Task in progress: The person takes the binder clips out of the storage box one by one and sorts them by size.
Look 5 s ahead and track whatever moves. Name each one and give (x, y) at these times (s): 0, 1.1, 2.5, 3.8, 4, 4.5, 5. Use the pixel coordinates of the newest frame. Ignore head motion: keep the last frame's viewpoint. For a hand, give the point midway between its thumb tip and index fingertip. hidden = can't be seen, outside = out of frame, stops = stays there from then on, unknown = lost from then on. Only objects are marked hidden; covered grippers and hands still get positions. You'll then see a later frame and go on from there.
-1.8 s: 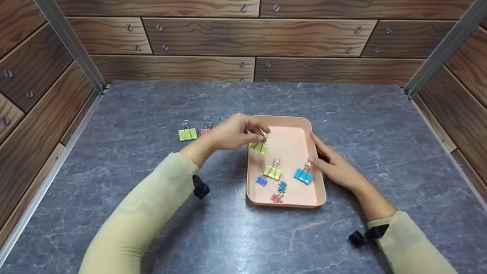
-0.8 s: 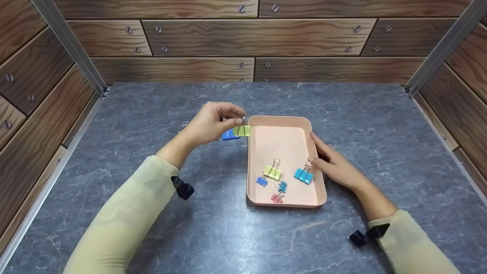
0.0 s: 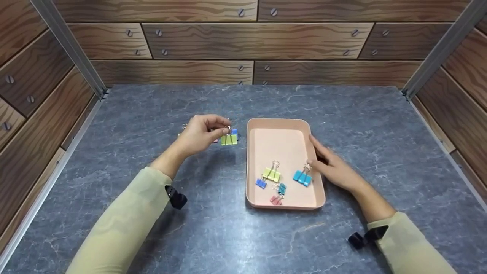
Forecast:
yellow-green binder clip: (229, 139) (230, 152) (231, 156) stops
left hand: (239, 133) (239, 146) (240, 150) (265, 147) (274, 152) (280, 156) (283, 166)

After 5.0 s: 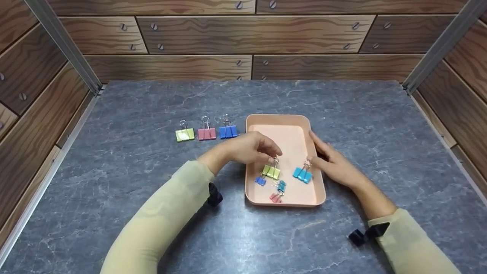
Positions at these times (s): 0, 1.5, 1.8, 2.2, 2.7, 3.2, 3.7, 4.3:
yellow-green binder clip: (271, 171) (270, 170) (272, 166) (271, 156) (263, 143) (242, 139) (228, 144) (217, 150)
left hand: (282, 162) (283, 163) (283, 158) (281, 147) (272, 133) (250, 129) (235, 135) (224, 141)

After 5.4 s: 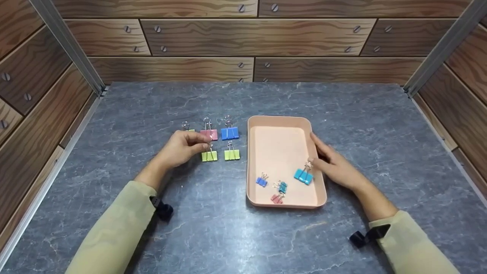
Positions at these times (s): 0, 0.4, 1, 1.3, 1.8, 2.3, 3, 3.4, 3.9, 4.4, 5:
left hand: (218, 148) (217, 148) (215, 141) (227, 138) (261, 141) (294, 152) (306, 165) (309, 167) (311, 170) stops

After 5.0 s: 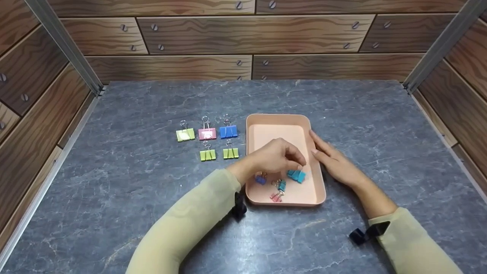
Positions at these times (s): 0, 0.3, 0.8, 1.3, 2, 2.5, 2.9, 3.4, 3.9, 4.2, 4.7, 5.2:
medium teal binder clip: (296, 176) (291, 172) (279, 160) (259, 146) (224, 140) (200, 139) (194, 140) (188, 145) (187, 150) (186, 152) stops
left hand: (309, 170) (303, 167) (292, 154) (271, 140) (234, 133) (211, 132) (203, 134) (198, 139) (195, 144) (196, 145) stops

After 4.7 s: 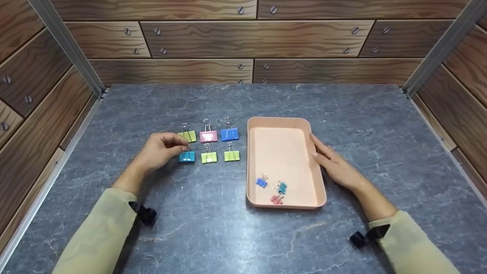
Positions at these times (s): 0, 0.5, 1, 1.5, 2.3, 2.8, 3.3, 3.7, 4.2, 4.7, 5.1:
left hand: (196, 150) (196, 150) (196, 151) (194, 141) (246, 144) (269, 159) (273, 164) (271, 171) (273, 177) stops

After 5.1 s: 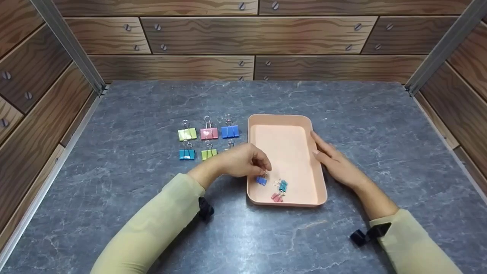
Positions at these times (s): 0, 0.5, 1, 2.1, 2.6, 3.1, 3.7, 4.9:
small blue binder clip: (261, 180) (261, 176) (254, 159) (231, 164) (232, 170) stops
left hand: (272, 176) (272, 170) (263, 154) (241, 160) (242, 165) (244, 168) (243, 169) (244, 155)

